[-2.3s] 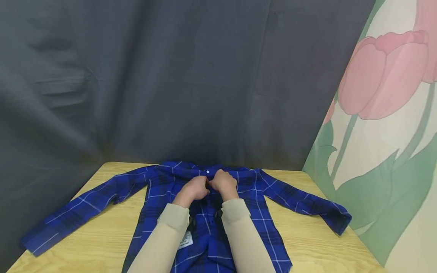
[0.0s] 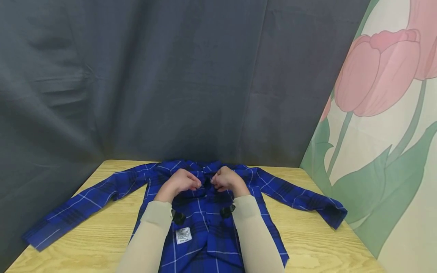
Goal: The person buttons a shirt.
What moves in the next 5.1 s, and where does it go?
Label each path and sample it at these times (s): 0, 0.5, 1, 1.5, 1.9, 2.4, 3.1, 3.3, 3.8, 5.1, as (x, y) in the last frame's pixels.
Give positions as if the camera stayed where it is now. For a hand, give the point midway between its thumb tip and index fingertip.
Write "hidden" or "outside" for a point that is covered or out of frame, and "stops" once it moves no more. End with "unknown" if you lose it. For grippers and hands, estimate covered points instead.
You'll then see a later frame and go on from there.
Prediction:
left hand: (204, 185) (209, 183) (210, 182) (210, 178) (209, 178) (208, 178) (210, 178) (211, 178) (212, 178) (208, 178)

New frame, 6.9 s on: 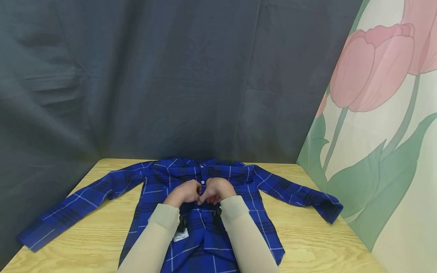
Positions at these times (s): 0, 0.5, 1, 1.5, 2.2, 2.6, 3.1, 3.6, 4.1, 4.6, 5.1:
left hand: (204, 198) (205, 198) (206, 195) (209, 196) (209, 190) stops
right hand: (208, 204) (213, 201) (217, 190) (213, 193) (212, 191) (213, 190) (212, 188) stops

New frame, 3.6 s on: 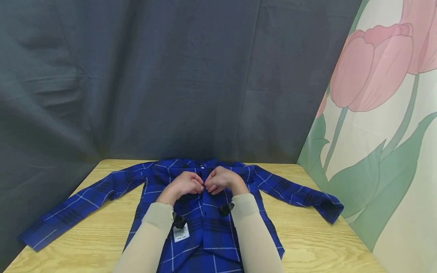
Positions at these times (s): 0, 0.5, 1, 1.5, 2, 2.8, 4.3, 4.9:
left hand: (208, 188) (208, 187) (209, 189) (210, 190) (210, 190) (209, 187) (211, 204) (209, 207)
right hand: (211, 187) (212, 186) (213, 184) (212, 185) (212, 186) (212, 184) (211, 178) (215, 202)

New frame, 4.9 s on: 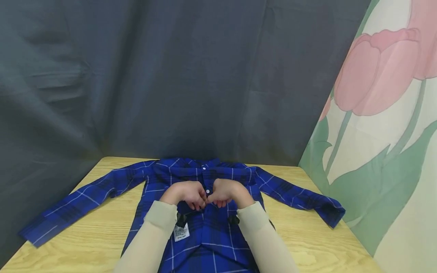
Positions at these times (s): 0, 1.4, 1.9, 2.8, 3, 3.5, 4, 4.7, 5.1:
left hand: (210, 207) (194, 212) (209, 211) (204, 204) (203, 207) (201, 210) (202, 209) (207, 204) (208, 200)
right hand: (216, 203) (234, 208) (220, 210) (220, 203) (221, 198) (220, 204) (218, 206) (221, 204) (213, 200)

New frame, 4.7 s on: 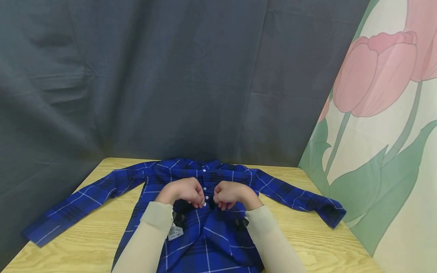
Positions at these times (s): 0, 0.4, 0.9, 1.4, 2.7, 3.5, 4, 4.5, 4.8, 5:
left hand: (207, 204) (209, 200) (207, 199) (206, 195) (209, 190) (207, 191) (207, 189) (207, 191) (207, 197) (203, 196)
right hand: (221, 204) (214, 200) (212, 198) (209, 193) (210, 188) (212, 188) (212, 187) (213, 187) (212, 190) (217, 191)

